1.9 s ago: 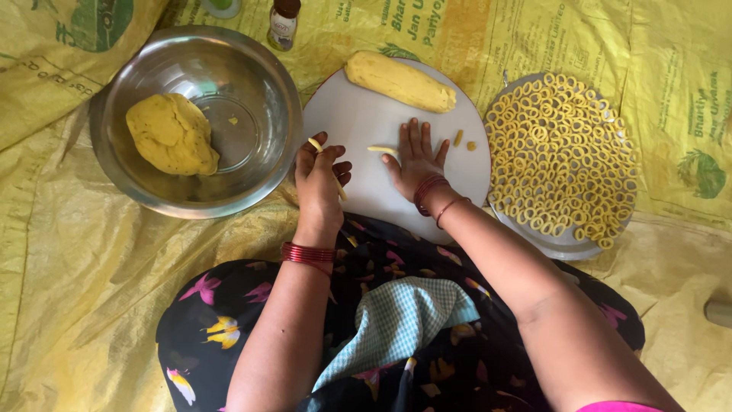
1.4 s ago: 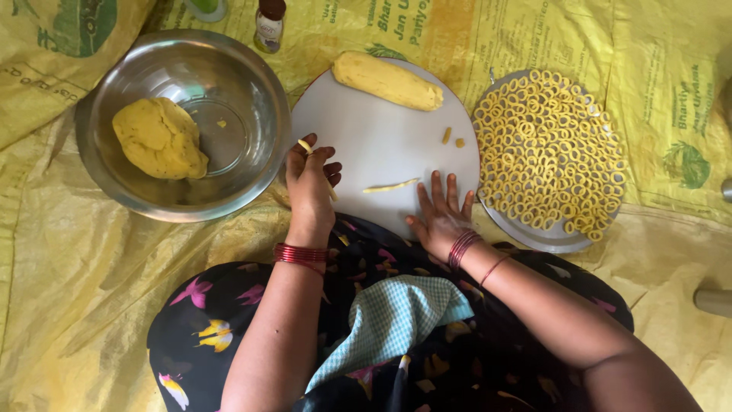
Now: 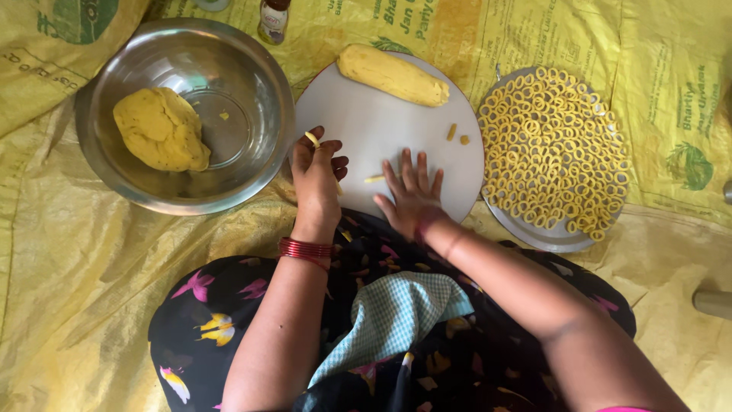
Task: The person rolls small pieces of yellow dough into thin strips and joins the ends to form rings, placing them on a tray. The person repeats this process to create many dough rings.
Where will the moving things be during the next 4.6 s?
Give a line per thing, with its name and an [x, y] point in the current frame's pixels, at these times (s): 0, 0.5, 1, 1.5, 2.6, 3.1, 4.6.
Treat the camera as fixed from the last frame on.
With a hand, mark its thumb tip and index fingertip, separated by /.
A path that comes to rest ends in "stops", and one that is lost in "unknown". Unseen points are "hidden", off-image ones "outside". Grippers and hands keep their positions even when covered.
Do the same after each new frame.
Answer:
yellow dough strip / ring: [391, 175] [395, 180] [395, 181] [389, 163] [391, 168] [394, 174] [387, 161]
right hand: [376, 196]/[386, 160] [388, 212]/[393, 175] [389, 213]/[398, 176] [381, 180]/[389, 143] [373, 201]/[377, 160] [388, 214]/[394, 177] [358, 185]/[364, 147]

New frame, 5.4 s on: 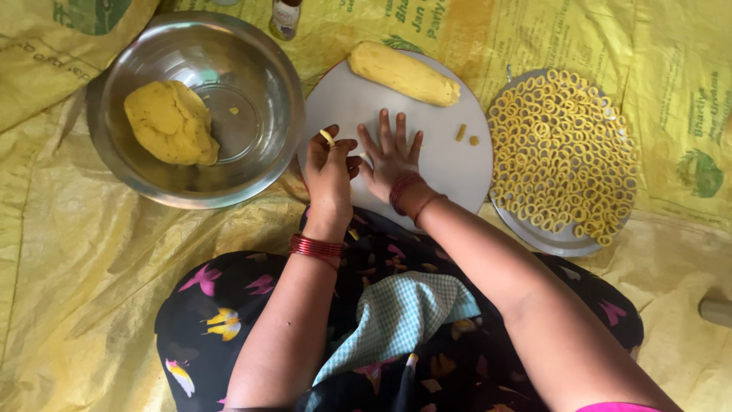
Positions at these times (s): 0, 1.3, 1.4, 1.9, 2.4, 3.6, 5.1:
yellow dough strip / ring: hidden [394, 161] [398, 171] [398, 179] [390, 163] [395, 179] [397, 183]
right hand: [358, 165]/[361, 126] [359, 197]/[362, 158] [369, 214]/[368, 178] [386, 228]/[385, 192] [361, 184]/[367, 147] [380, 219]/[376, 181] [410, 216]/[422, 179]

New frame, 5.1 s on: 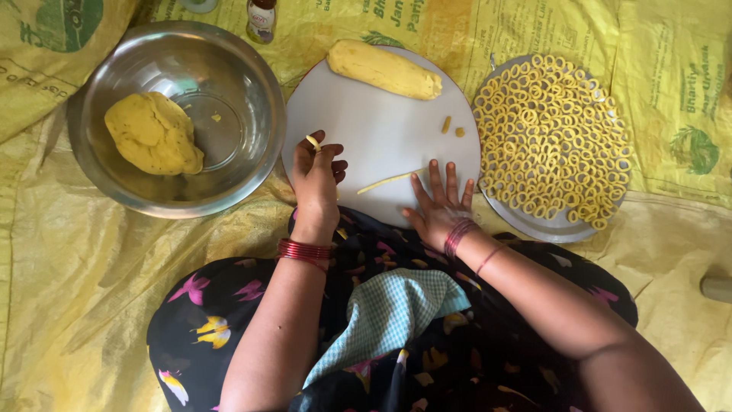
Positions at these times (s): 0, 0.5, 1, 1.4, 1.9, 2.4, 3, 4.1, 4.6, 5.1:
thin yellow dough strip: [315, 144] [312, 146] [327, 163] [339, 167] [359, 174] stops
yellow dough strip / ring: [390, 180] [382, 168] [389, 189] [378, 193] [386, 196] [359, 191] [371, 196] [367, 191] stops
yellow dough strip / ring: hidden hidden hidden hidden hidden [420, 201] [440, 193] stops
left hand: [326, 149]/[324, 135] [329, 149]/[315, 132] [347, 156]/[315, 130] [352, 168]/[343, 144] [386, 202]/[388, 186] [350, 180]/[353, 172] [358, 193]/[362, 188] stops
right hand: [404, 212]/[415, 175] [390, 187]/[400, 149] [425, 199]/[424, 171] [393, 196]/[393, 188] [388, 192]/[380, 191] [395, 188]/[393, 184] [386, 190]/[374, 182] [402, 186]/[405, 152] [391, 188]/[380, 171] [383, 195]/[371, 182]

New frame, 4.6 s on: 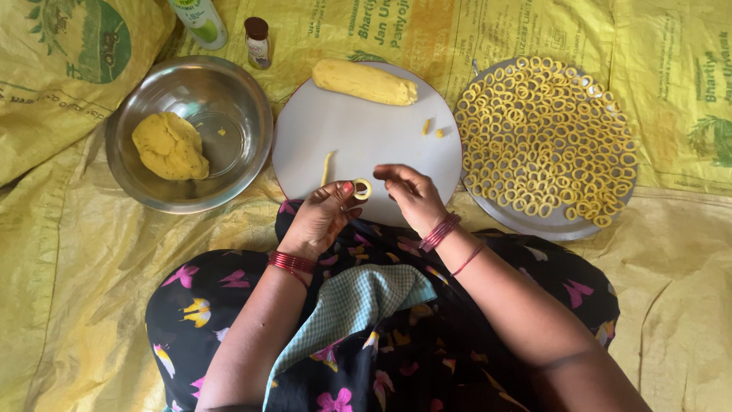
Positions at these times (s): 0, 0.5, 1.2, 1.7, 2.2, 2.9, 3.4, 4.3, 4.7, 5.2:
yellow dough strip / ring: [361, 189] [364, 185] hidden hidden hidden hidden hidden hidden [425, 182] [425, 182]
yellow dough strip / ring: [388, 177] [388, 177] [388, 177] [363, 194] [372, 192] [370, 180] [364, 183] [376, 185] stops
left hand: [346, 186]/[356, 187] [352, 191]/[358, 188] [345, 181]/[350, 179] [354, 189]/[371, 194] [359, 189]/[371, 188] [355, 184]/[366, 179] [350, 180]/[357, 174] [366, 202]/[370, 198] [358, 192]/[365, 194] [357, 192]/[368, 192]
right hand: [385, 183]/[375, 169] [378, 190]/[368, 179] [397, 197]/[408, 195] [381, 195]/[379, 194] [386, 186]/[381, 177] [387, 181]/[378, 177] [385, 185]/[380, 178] [379, 188]/[378, 162] [379, 194]/[367, 171] [401, 182]/[400, 150]

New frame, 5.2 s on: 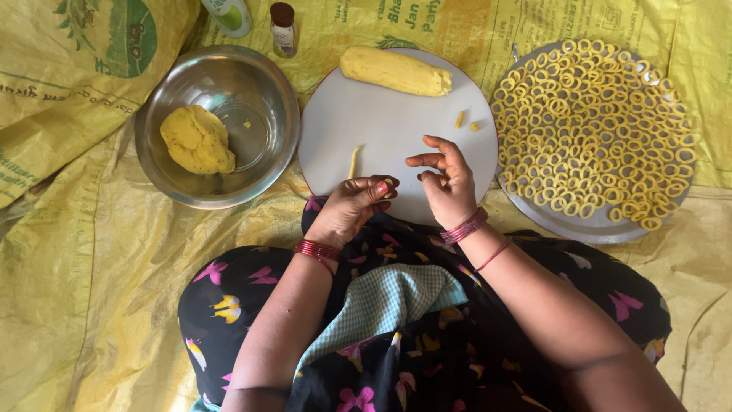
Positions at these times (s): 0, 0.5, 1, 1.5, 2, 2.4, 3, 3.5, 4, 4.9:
thin yellow dough strip: [353, 162] [353, 162] [353, 162] [353, 162] [353, 162] [353, 162] [353, 162] [353, 162] [353, 162] [399, 182]
yellow dough strip / ring: [388, 183] [389, 183] [392, 184] [395, 187] [390, 191] [390, 194] [396, 182] [410, 168] [428, 168] [460, 168]
left hand: [381, 185]/[392, 184] [366, 168]/[386, 179] [383, 187]/[391, 188] [386, 194]/[394, 189] [380, 182]/[392, 186] [381, 187]/[392, 188] [382, 182]/[391, 184] [382, 177]/[386, 170] [375, 187]/[368, 173] [397, 194]/[396, 181]
right hand: [427, 174]/[426, 140] [406, 181]/[393, 170] [404, 182]/[394, 176] [405, 182]/[397, 182] [400, 189]/[391, 182] [397, 188]/[391, 178] [402, 183]/[396, 176] [416, 170]/[411, 166] [485, 166]/[497, 167] [407, 191]/[407, 182]

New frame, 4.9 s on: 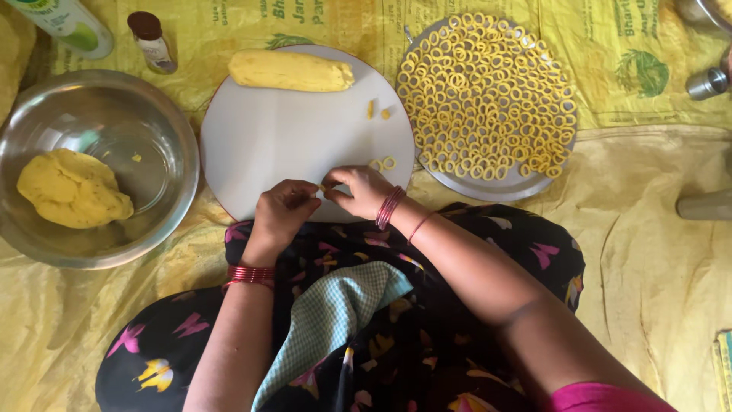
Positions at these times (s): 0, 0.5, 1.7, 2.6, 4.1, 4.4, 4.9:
thin yellow dough strip: [319, 190] [309, 196] [309, 177] [314, 165] [302, 146] [301, 150] [320, 165]
left hand: [318, 201]/[314, 187] [309, 203]/[304, 182] [214, 171]/[196, 157] [208, 164]/[196, 147] [223, 162]/[211, 148] stops
right hand: [328, 196]/[326, 186] [345, 179]/[342, 172] [314, 221]/[312, 191] [309, 202]/[313, 162] [290, 161]/[294, 123] [297, 178]/[298, 135] [333, 198]/[342, 159]

